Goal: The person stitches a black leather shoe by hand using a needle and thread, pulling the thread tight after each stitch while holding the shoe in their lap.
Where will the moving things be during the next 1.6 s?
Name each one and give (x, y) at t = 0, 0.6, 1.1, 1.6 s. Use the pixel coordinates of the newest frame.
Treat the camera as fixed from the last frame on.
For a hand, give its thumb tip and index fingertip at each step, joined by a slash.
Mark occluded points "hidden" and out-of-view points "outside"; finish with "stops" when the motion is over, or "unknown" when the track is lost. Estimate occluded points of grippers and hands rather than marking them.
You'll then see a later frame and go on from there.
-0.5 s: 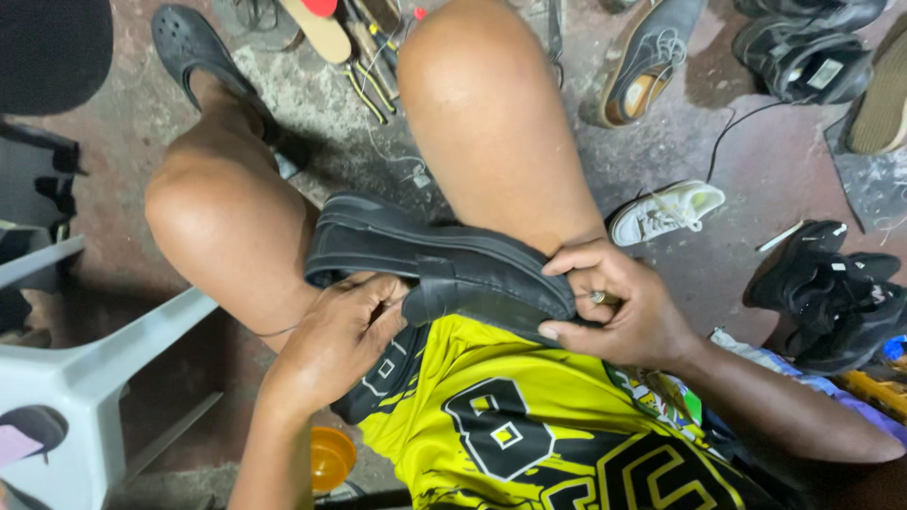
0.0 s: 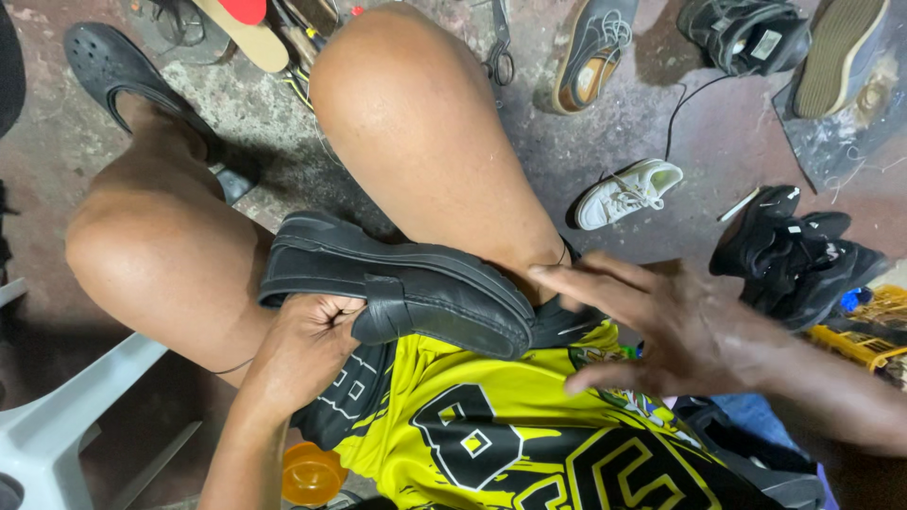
black leather loafer: (400, 288) (415, 288) (426, 289) (430, 290)
stitching awl: (575, 311) (586, 340) (557, 326) (580, 322)
left hand: (382, 307)/(367, 324) (390, 315)/(398, 306) (426, 313)/(425, 306) (427, 319)/(439, 311)
right hand: (564, 391)/(534, 264) (550, 356)/(570, 361) (523, 325)/(561, 328) (536, 324)/(578, 335)

